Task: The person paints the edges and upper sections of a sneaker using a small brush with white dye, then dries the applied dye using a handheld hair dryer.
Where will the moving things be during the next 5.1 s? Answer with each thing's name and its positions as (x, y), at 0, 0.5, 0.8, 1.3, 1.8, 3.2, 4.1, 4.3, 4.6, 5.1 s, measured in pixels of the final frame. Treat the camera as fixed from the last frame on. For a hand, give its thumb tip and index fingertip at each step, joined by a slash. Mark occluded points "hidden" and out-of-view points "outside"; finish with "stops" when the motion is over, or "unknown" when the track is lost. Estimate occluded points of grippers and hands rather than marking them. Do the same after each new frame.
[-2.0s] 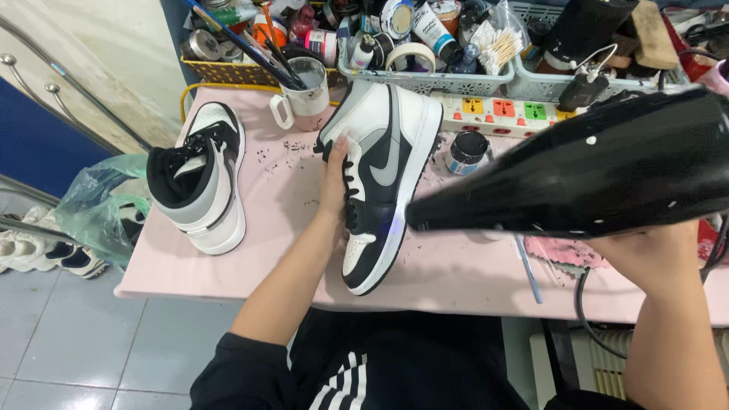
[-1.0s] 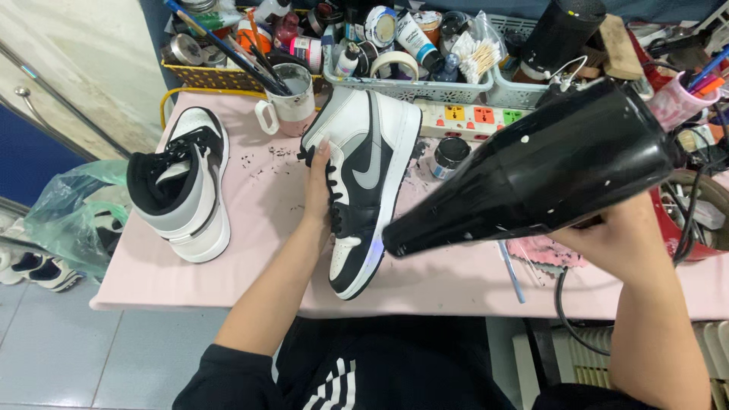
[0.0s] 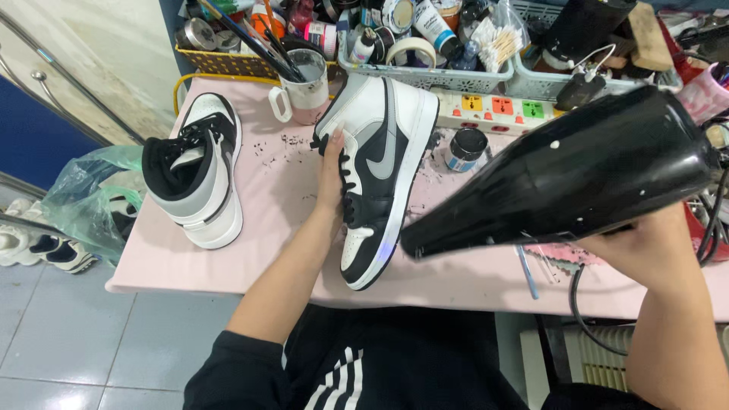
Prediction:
black hair dryer: (581, 169) (580, 182) (582, 191) (592, 187) (601, 219) (598, 180) (600, 189) (610, 165) (603, 183) (616, 160)
right hand: (564, 229)/(579, 194) (555, 234)/(579, 199) (554, 230)/(572, 198) (579, 218)/(599, 193) (607, 232)/(618, 220) (587, 204)/(613, 178) (584, 217)/(609, 198) (595, 194)/(612, 181) (585, 208)/(608, 193) (596, 212)/(621, 195)

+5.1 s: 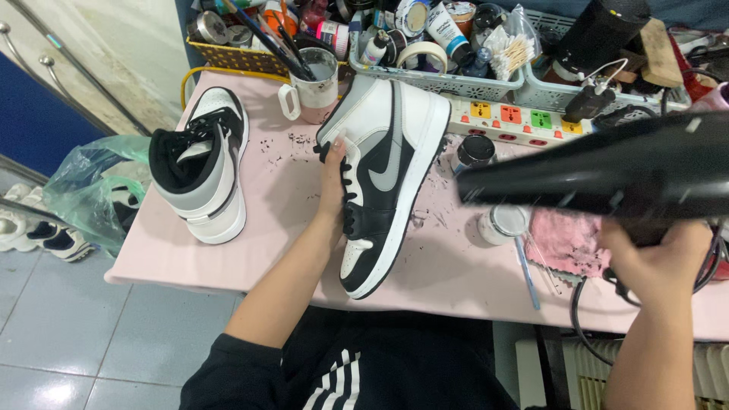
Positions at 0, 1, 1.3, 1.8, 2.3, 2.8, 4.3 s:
black hair dryer: (632, 169) (612, 175) stops
small clear-handled paintbrush: (543, 262) hidden hidden (539, 227) (563, 214) (598, 233) (496, 210)
left hand: (341, 139)/(374, 139) (338, 147)/(374, 146) (343, 144)/(374, 146) (339, 141)/(367, 140) (341, 142)/(367, 142) (343, 142)/(381, 146) (347, 145)/(389, 147)
right hand: (609, 221)/(636, 204) (557, 221)/(562, 211) (532, 229)/(536, 222) (538, 231)/(543, 225) (569, 233)/(577, 222) (595, 234)/(586, 231) (473, 215)/(466, 222)

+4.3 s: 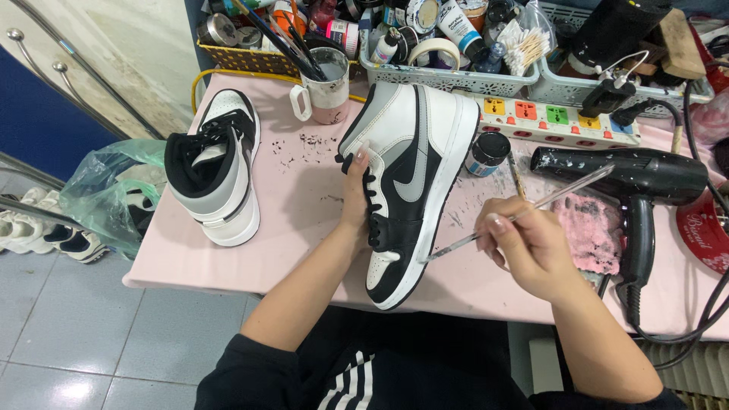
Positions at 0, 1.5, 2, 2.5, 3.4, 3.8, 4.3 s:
black hair dryer: (632, 174) (632, 174) (632, 174) (632, 174) (641, 172) (676, 153) (600, 206)
small clear-handled paintbrush: (518, 213) (502, 335) (508, 327) (632, 219) (535, 236) hidden hidden
left hand: (363, 148)/(404, 149) (360, 146)/(389, 143) (360, 147)/(390, 144) (349, 146)/(404, 152) (353, 143)/(384, 142) stops
right hand: (496, 219)/(489, 227) (473, 312)/(473, 306) (475, 298)/(474, 293) (628, 225)/(623, 219) (629, 218)/(642, 231) (661, 232)/(691, 213) (608, 266)/(634, 241)

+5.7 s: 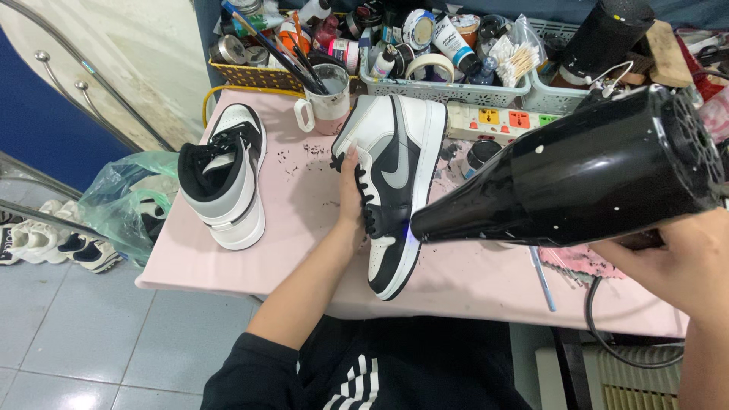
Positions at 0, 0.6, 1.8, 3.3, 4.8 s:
black hair dryer: (587, 177) (570, 198) (586, 186) (650, 167) (623, 165)
paintbrush with gold and blue handle: (534, 254) (534, 254) (534, 254) (534, 254) (551, 219)
left hand: (352, 148)/(383, 145) (352, 148)/(382, 145) (353, 151)/(383, 148) (346, 156)/(376, 159) (355, 143)/(377, 142)
right hand: (593, 233)/(608, 208) (584, 241)/(600, 208) (584, 239)/(603, 211) (629, 218)/(639, 219) (513, 205)/(530, 185)

